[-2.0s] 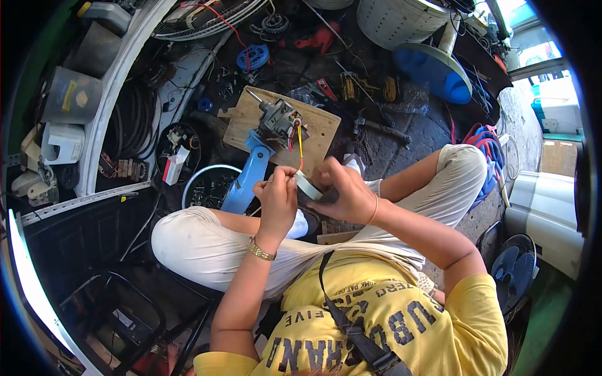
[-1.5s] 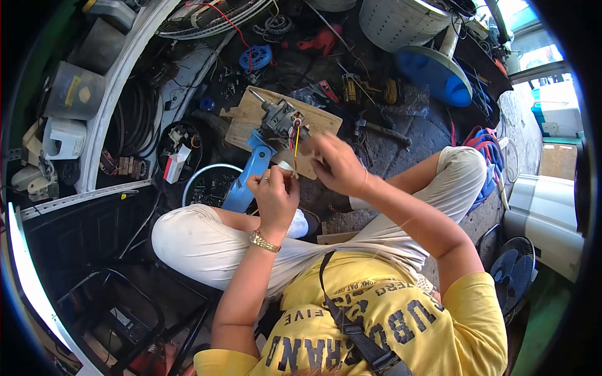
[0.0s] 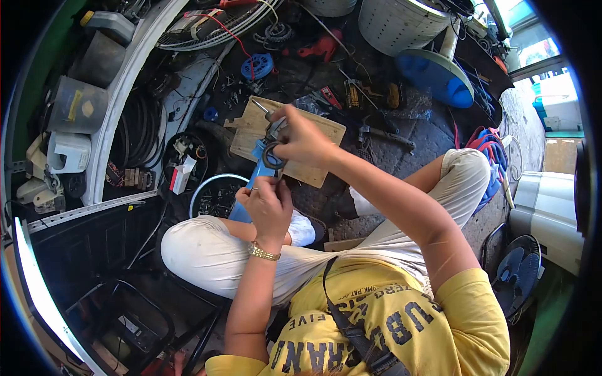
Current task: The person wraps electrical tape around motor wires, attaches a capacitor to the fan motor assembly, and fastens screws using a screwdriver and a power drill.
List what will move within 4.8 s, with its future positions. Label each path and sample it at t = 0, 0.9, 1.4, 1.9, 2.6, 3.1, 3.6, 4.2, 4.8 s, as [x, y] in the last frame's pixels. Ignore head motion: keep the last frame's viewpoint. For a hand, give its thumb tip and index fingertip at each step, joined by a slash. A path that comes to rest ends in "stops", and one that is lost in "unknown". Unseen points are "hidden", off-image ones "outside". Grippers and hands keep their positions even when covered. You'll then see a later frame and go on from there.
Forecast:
roll of electrical tape: [274, 156] [276, 155] [282, 168] [298, 171] [287, 150] [290, 160] [286, 162] [268, 164] [297, 177]
left hand: [283, 181]/[277, 182] [288, 178]/[282, 174] [289, 179]/[283, 175] [282, 173]/[279, 173] [283, 171]/[279, 167] [297, 171]/[292, 167] [289, 169]/[284, 167] [293, 172]/[289, 172] [285, 171]/[287, 172]
right hand: [277, 148]/[276, 121] [276, 157]/[275, 131] [310, 174]/[303, 158] [307, 181]/[303, 154] [291, 156]/[290, 133] [300, 158]/[295, 142] [289, 178]/[288, 139] [283, 160]/[282, 141] [319, 188]/[310, 178]

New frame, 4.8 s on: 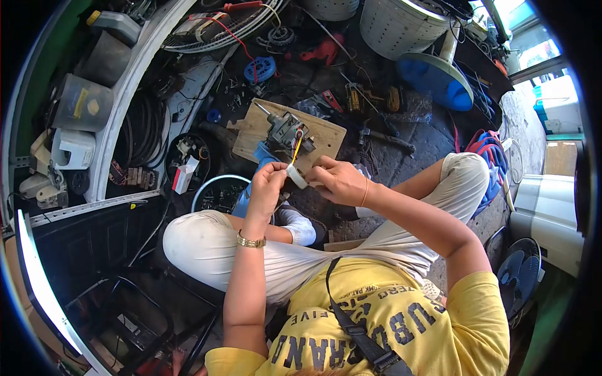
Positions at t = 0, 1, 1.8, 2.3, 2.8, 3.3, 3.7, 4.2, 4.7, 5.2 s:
roll of electrical tape: [297, 177] [302, 166] [302, 173] [277, 145] [301, 158] [273, 167] [318, 178] [319, 178] [314, 148] hidden
left hand: [286, 171]/[288, 172] [295, 169]/[290, 168] [295, 165]/[297, 164] [290, 167]/[282, 166] [301, 170]/[297, 166] [305, 170]/[301, 165] [311, 168]/[315, 165] [321, 158]/[321, 163] [321, 161]/[308, 154] [317, 177]/[307, 174]
right hand: [319, 188]/[310, 178] [315, 179]/[312, 165] [322, 183]/[316, 174] [283, 149]/[281, 119] [310, 155]/[308, 137] [296, 159]/[305, 147] [317, 182]/[327, 182] [316, 174]/[323, 164] [307, 157]/[312, 136] [308, 169]/[312, 168]

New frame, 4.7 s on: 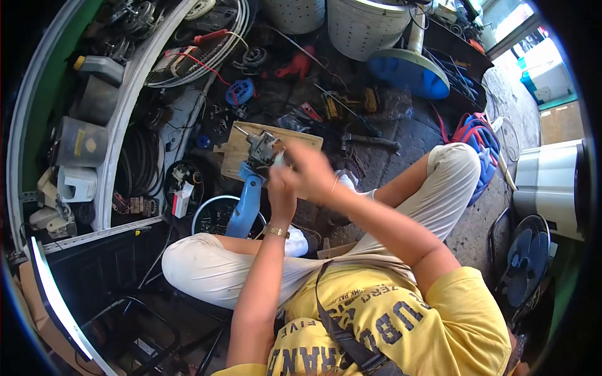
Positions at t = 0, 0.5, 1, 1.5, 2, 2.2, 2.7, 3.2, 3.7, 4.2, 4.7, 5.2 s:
fan motor on blue stand: [254, 167] [254, 167] [254, 167] [255, 165] [244, 155] [215, 123] [213, 114] [255, 157] [287, 179] [313, 210] [313, 205] [297, 200]
black capacitor: hidden hidden hidden hidden [303, 182] [268, 129] [280, 141] [290, 151] [298, 159] [333, 188] [337, 181] [327, 165]
left hand: [297, 172]/[284, 168] [295, 188]/[285, 186] [284, 186]/[292, 192] [274, 180]/[258, 169] [256, 171]/[229, 150] [239, 130]/[211, 102] [239, 118]/[223, 104] [273, 143]/[271, 131] [290, 163]/[288, 171] [325, 195]/[315, 207] [316, 207]/[322, 213] [288, 180]/[270, 149]
right hand: [275, 171]/[279, 150] [287, 181]/[293, 180] [285, 180]/[289, 183] [289, 170]/[293, 177] [281, 144]/[279, 142] [238, 102]/[247, 81] [199, 142]/[218, 57] [258, 179]/[235, 146] [297, 172]/[284, 163] [326, 199]/[318, 194] [326, 188]/[324, 185] [322, 177]/[325, 155]

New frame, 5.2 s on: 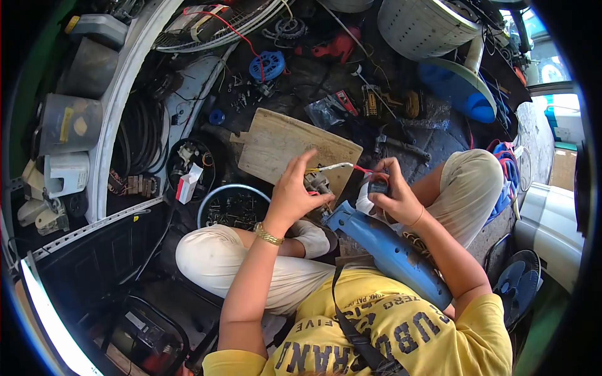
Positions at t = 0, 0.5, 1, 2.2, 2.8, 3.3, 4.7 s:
black capacitor: [378, 186] [365, 171] [351, 166] [346, 161] [355, 146] [354, 142] [304, 149]
small metal screw: hidden hidden hidden [258, 91] [340, 138] [344, 134] hidden
left hand: [331, 195]/[314, 154] [323, 201]/[305, 158] [313, 191]/[305, 157] [253, 93]/[257, 94] [338, 135]/[342, 138] [342, 143]/[348, 137] [302, 153]/[297, 152]
right hand: [371, 199]/[377, 174] [356, 180]/[355, 169] [344, 172]/[348, 161] [337, 158]/[335, 152] [340, 142]/[349, 137] [347, 139]/[351, 132] [256, 90]/[253, 90]

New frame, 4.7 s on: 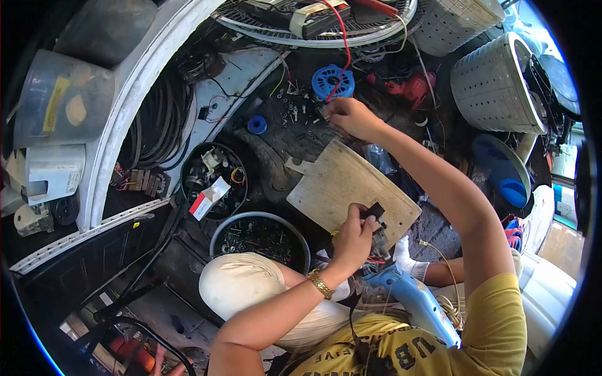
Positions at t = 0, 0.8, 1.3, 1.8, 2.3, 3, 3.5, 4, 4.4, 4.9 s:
round blue slotted motor cover: [333, 83] [333, 83] [333, 83] [333, 83] [333, 83] [333, 83] [340, 78] stops
left hand: [372, 217]/[363, 211] [377, 215]/[370, 209] [378, 215]/[371, 209] [379, 216]/[372, 210] [380, 226]/[374, 213] [381, 215]/[373, 208] stops
right hand: [332, 120]/[325, 116] [284, 115]/[283, 114] [296, 103]/[290, 105] [287, 115]/[283, 114] [278, 116]/[273, 117] [305, 101]/[298, 104] [313, 101]/[304, 102] [320, 102]/[315, 102] [308, 99]/[293, 96] [317, 125]/[310, 122]

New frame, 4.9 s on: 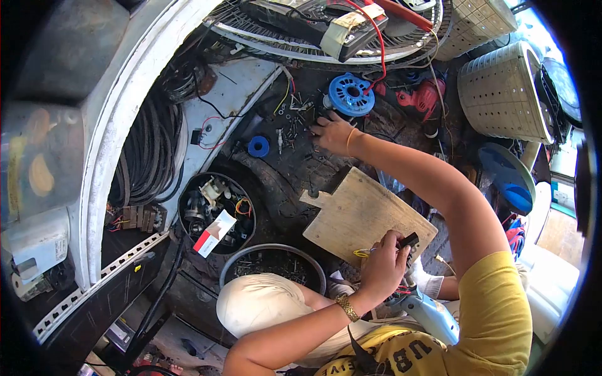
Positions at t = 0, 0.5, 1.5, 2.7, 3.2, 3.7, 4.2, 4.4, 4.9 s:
black capacitor: [408, 242] [409, 241] [424, 238] [427, 263] [430, 251] [404, 265] [399, 268] stops
small metal screw: hidden hidden [434, 243] [424, 271] [423, 258] [397, 273] hidden hidden hidden
left hand: [406, 247]/[397, 241] [406, 246]/[398, 240] [416, 237]/[413, 240] [422, 267]/[420, 257] [410, 255]/[413, 234] [378, 252]/[380, 249] [383, 257]/[375, 246] [396, 268]/[397, 251] [392, 267]/[394, 260]
right hand: [326, 144]/[318, 141] [315, 125]/[311, 124] [438, 248]/[440, 245] [428, 268]/[438, 250] [423, 261]/[431, 239] [400, 271]/[415, 251] [396, 275]/[409, 250] [396, 278]/[409, 251] [400, 279]/[408, 250]

